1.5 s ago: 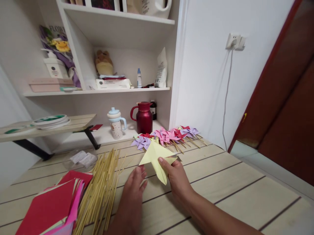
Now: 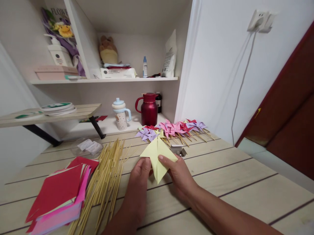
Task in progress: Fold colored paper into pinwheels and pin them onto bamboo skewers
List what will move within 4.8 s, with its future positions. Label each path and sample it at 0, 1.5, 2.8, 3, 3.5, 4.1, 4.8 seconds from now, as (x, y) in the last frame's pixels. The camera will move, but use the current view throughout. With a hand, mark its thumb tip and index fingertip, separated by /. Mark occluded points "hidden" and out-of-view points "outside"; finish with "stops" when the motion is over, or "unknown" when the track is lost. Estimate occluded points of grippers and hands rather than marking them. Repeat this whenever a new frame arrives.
yellow paper pinwheel: (158, 155) (140, 157) (144, 158) (144, 157) (147, 158) (147, 157) (156, 162)
left hand: (155, 159)/(155, 155) (140, 157)/(140, 158) (144, 159)/(146, 163) (146, 160)/(148, 163) (150, 161)/(151, 166) (150, 160)/(150, 164) (152, 164)/(153, 167)
right hand: (158, 156)/(157, 153) (150, 171)/(144, 166) (151, 167)/(151, 170) (152, 164)/(156, 172) (153, 162)/(160, 170) (156, 159)/(158, 156) (156, 164)/(159, 166)

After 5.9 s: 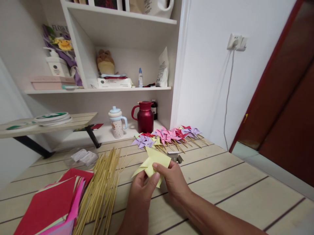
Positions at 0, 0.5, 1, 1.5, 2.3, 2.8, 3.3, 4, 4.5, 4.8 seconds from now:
yellow paper pinwheel: (155, 163) (153, 166) (149, 168) (136, 165) (144, 165) (147, 166) (148, 166) (147, 166) (145, 164) (152, 170)
left hand: (158, 171)/(155, 164) (152, 169)/(153, 168) (148, 170)/(150, 168) (134, 165)/(134, 160) (142, 166)/(147, 169) (144, 166)/(149, 168) (147, 168)/(151, 167) (148, 167)/(150, 169) (141, 166)/(141, 165) (147, 171)/(149, 169)
right hand: (153, 164)/(153, 159) (151, 167)/(151, 163) (151, 165)/(149, 162) (157, 171)/(146, 168) (150, 174)/(150, 175) (149, 173)/(153, 177) (152, 169)/(158, 176) (152, 169)/(159, 177) (159, 160)/(161, 146) (156, 170)/(156, 163)

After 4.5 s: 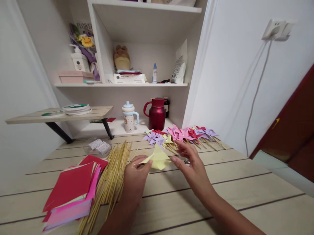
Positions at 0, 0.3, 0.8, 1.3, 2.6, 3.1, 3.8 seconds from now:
yellow paper pinwheel: (158, 159) (164, 165) (167, 167) (165, 171) (166, 164) (164, 164) (147, 160)
left hand: (153, 161)/(152, 159) (159, 165)/(161, 164) (161, 168)/(164, 166) (160, 168)/(164, 167) (169, 165)/(168, 162) (162, 165)/(164, 161) (144, 158)/(145, 154)
right hand: (172, 156)/(174, 143) (168, 166)/(168, 159) (164, 171)/(166, 167) (165, 169)/(165, 168) (165, 163)/(162, 159) (163, 165)/(160, 158) (171, 164)/(167, 154)

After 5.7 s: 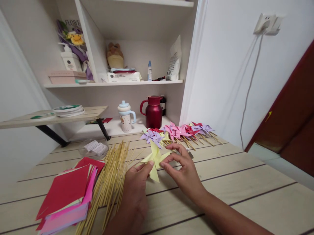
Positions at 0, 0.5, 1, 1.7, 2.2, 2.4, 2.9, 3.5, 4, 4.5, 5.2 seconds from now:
yellow paper pinwheel: (156, 159) (156, 159) (156, 160) (155, 161) (155, 162) (155, 161) (155, 161) (157, 162) (160, 163) (160, 163) (162, 160)
left hand: (155, 161)/(156, 163) (156, 162)/(154, 167) (157, 161)/(156, 165) (156, 161)/(157, 162) (156, 162)/(156, 166) (157, 163)/(157, 166) (159, 165)/(157, 166) (156, 163)/(156, 164) (159, 164)/(159, 165) (160, 164)/(160, 165) (163, 163)/(160, 159)
right hand: (163, 162)/(165, 166) (162, 162)/(164, 167) (162, 163)/(164, 167) (159, 167)/(164, 166) (160, 164)/(163, 168) (160, 164)/(163, 168) (159, 165)/(163, 169) (159, 165)/(159, 159) (160, 165)/(163, 167) (161, 164)/(165, 169) (164, 159)/(165, 163)

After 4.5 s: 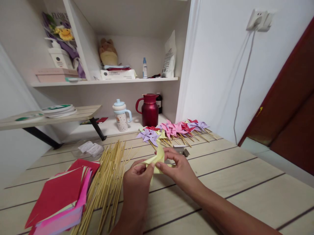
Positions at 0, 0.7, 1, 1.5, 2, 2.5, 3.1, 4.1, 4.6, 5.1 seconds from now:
yellow paper pinwheel: (156, 162) (158, 159) (158, 159) (157, 162) (156, 162) (154, 162) (147, 159) (152, 157) (148, 156) (146, 156)
left hand: (155, 163)/(156, 164) (159, 162)/(156, 158) (156, 161)/(155, 158) (160, 164)/(159, 165) (158, 164)/(157, 166) (155, 163)/(154, 163) (147, 161)/(143, 160) (150, 159)/(149, 158) (148, 159)/(148, 158) (147, 159)/(146, 157)
right hand: (157, 163)/(161, 168) (159, 158)/(161, 162) (160, 158)/(162, 162) (160, 162)/(164, 166) (160, 163)/(161, 166) (158, 161)/(161, 164) (192, 134)/(187, 139) (185, 145)/(184, 147) (180, 153)/(177, 157) (179, 148)/(178, 152)

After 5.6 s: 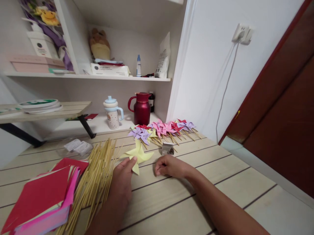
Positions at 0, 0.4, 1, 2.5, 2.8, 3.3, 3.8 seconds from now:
yellow paper pinwheel: (137, 155) (138, 155) (137, 155) (138, 156) (138, 156) (138, 155) (146, 154)
small metal thumbtack: hidden hidden (154, 178) (156, 179) (156, 172) (155, 158) (150, 162)
left hand: (139, 158)/(138, 156) (138, 158)/(138, 157) (138, 157)/(138, 155) (138, 158)/(139, 156) (139, 157)/(139, 156) (137, 158)/(138, 158) (143, 159)/(143, 164)
right hand: (158, 173)/(158, 174) (154, 180)/(155, 181) (155, 177)/(153, 179) (156, 180)/(156, 181) (155, 176)/(154, 179) (155, 157)/(156, 159) (150, 162)/(151, 163)

